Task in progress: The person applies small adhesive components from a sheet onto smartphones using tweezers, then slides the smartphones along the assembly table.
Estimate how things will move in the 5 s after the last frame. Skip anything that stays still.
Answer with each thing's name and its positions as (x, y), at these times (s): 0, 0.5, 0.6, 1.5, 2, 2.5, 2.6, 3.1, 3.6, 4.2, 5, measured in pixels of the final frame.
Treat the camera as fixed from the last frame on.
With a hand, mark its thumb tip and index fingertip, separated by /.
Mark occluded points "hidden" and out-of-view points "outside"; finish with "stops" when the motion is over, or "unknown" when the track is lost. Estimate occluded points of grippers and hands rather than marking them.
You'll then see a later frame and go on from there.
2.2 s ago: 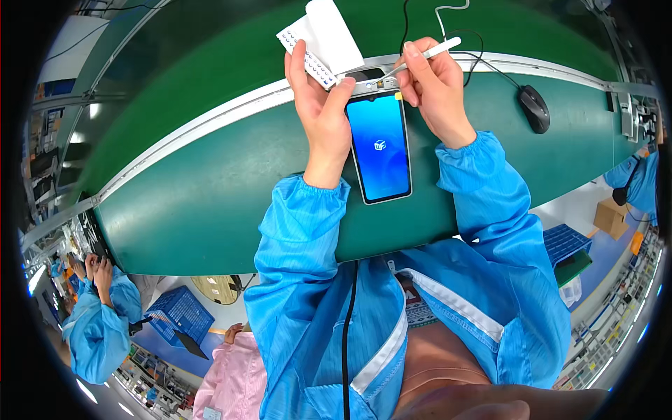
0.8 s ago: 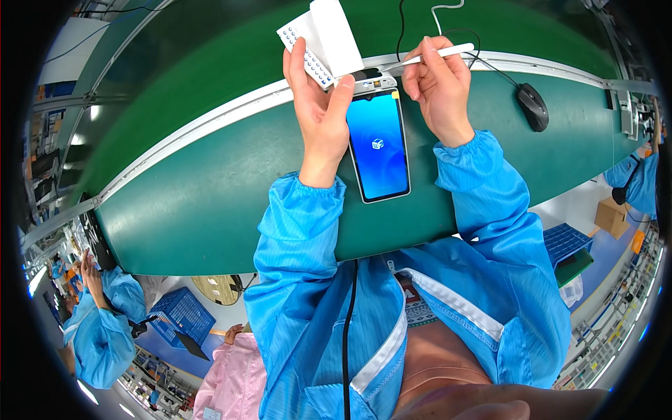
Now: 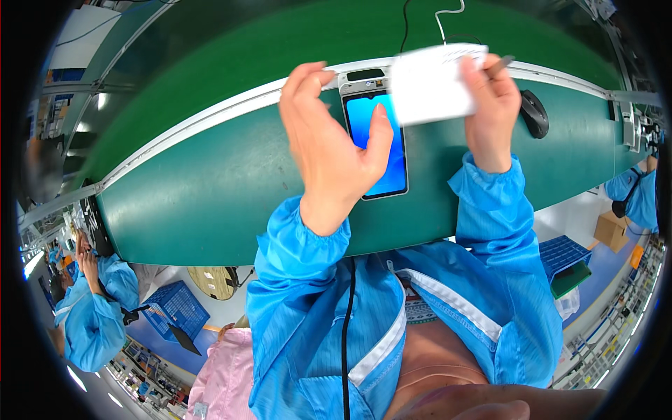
smartphone with blue screen and white casing: (376, 136) (366, 134) (327, 127) (135, 215) (106, 251) stops
white sheet of small adhesive components: (436, 84) (456, 51) (455, 52) (437, 76) (381, 90) (378, 94) (376, 94) (374, 91) (365, 88) (357, 85) (344, 98)
metal tweezers: (494, 68) (495, 69) (498, 61) (476, 73) hidden hidden hidden hidden hidden hidden hidden
left hand: (384, 114)/(343, 75) (391, 126)/(329, 77) (354, 117)/(283, 75) (139, 207)/(113, 211) (365, 85)/(344, 64) (358, 84)/(348, 73) (353, 82)/(345, 73) (343, 83)/(335, 71) (331, 82)/(325, 70) (319, 88)/(315, 79) (308, 85)/(307, 77)
right hand: (467, 67)/(463, 63) (490, 48)/(481, 44) (485, 49)/(477, 43) (463, 57)/(455, 59) (413, 85)/(414, 83) (397, 97)/(406, 67) (396, 100)/(403, 74) (386, 119)/(392, 89) (387, 122)/(395, 94) (382, 118)/(396, 84) (365, 159)/(363, 145)

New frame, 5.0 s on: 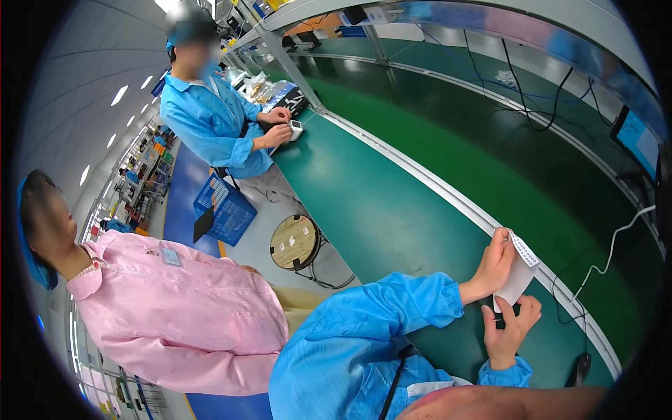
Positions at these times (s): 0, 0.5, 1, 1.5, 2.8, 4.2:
white sheet of small adhesive components: (518, 269) (528, 272) (527, 281) (530, 281) (529, 285) (553, 289)
left hand: (511, 243)/(514, 238) (517, 254)/(519, 243) (523, 260)/(525, 243) (525, 261)/(528, 247) (527, 260)/(526, 260) (536, 278)/(527, 279)
right hand: (491, 309)/(500, 301) (502, 305)/(506, 301) (497, 320)/(505, 305) (500, 311)/(508, 311) (507, 316)/(511, 314) (532, 322)/(549, 309)

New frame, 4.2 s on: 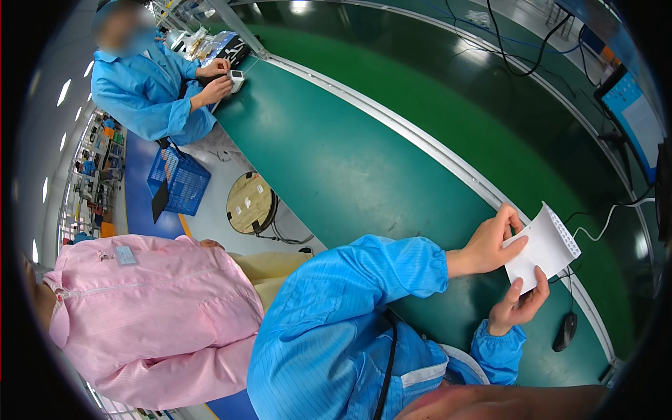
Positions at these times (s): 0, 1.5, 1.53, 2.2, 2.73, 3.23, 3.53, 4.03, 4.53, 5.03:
white sheet of small adhesive components: (542, 249) (549, 249) (549, 249) (546, 236) (536, 227) (538, 229) stops
left hand: (523, 236)/(513, 237) (523, 269)/(534, 240) (523, 271)/(535, 243) (524, 265)/(534, 251) (524, 241)/(526, 233) (523, 232)/(529, 225) (522, 232)/(525, 223) (521, 230)/(519, 232) (523, 236)/(517, 237) (527, 240)/(517, 242)
right hand: (521, 282)/(538, 269) (519, 275)/(541, 260) (519, 275)/(543, 262) (519, 268)/(527, 265) (515, 263)/(522, 257) (513, 288)/(521, 255) (529, 290)/(525, 254) (513, 277)/(523, 254) (513, 274)/(524, 255) (511, 269)/(524, 251)

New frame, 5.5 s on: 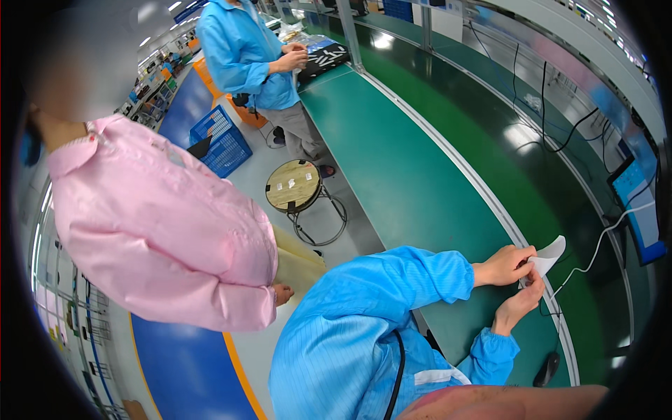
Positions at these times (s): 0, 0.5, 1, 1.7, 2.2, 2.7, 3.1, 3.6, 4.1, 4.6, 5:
white sheet of small adhesive components: (546, 258) (538, 263) (547, 270) (557, 292) (554, 274) (549, 274) (549, 271) (551, 272) (552, 271) (547, 274) (546, 274)
left hand: (533, 266)/(533, 262) (530, 288)/(543, 277) (537, 294)/(553, 273) (532, 310)/(554, 285) (531, 300)/(545, 291) (535, 290)/(541, 290) (536, 279)/(539, 287) (537, 277)/(543, 278) stops
right hand: (529, 281)/(534, 270) (541, 271)/(542, 275) (550, 295)/(551, 292) (548, 315)/(548, 306) (540, 300)/(533, 299) (537, 296)/(531, 297) (535, 288)/(534, 288) (530, 288)/(535, 285) (532, 290)/(533, 290) (531, 293)/(532, 292) (530, 293)/(529, 297)

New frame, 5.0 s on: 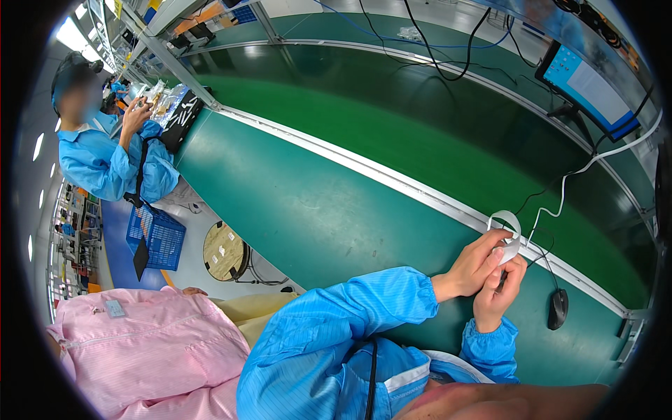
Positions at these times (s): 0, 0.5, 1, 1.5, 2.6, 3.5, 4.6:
white sheet of small adhesive components: (507, 236) (508, 234) (500, 233) (502, 228) (519, 238) (522, 246) (515, 258)
left hand: (500, 250)/(509, 233) (498, 249)/(509, 232) (496, 250)/(503, 234) (499, 256)/(500, 229) (511, 270)/(516, 223) (508, 286)/(524, 239) (507, 276)/(514, 241)
right hand: (496, 267)/(498, 267) (496, 266)/(497, 261) (494, 267)/(498, 259) (498, 264)/(501, 262) (524, 266)/(509, 266) (535, 263)/(527, 250) (512, 273)/(504, 266)

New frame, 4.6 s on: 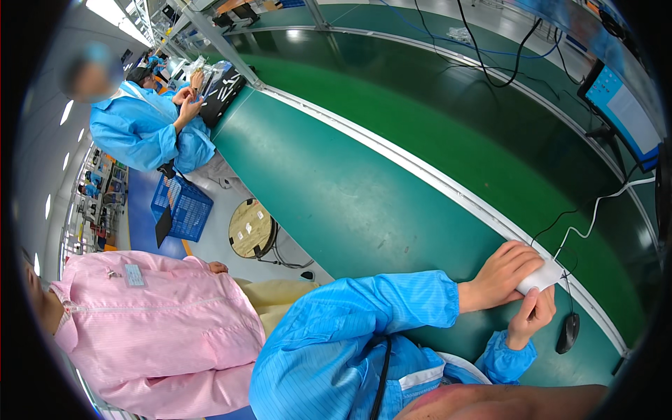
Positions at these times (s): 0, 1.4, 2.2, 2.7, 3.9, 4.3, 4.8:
white sheet of small adhesive components: (541, 274) (537, 273) (533, 266) (533, 266) (526, 265) stops
left hand: (530, 292)/(542, 257) (532, 276)/(535, 261) stops
right hand: (536, 288)/(528, 281) (550, 277)/(555, 271) (543, 277)/(548, 268) (541, 277)/(549, 267) (536, 275)/(538, 268) (529, 274)/(537, 266) (529, 274)/(535, 264)

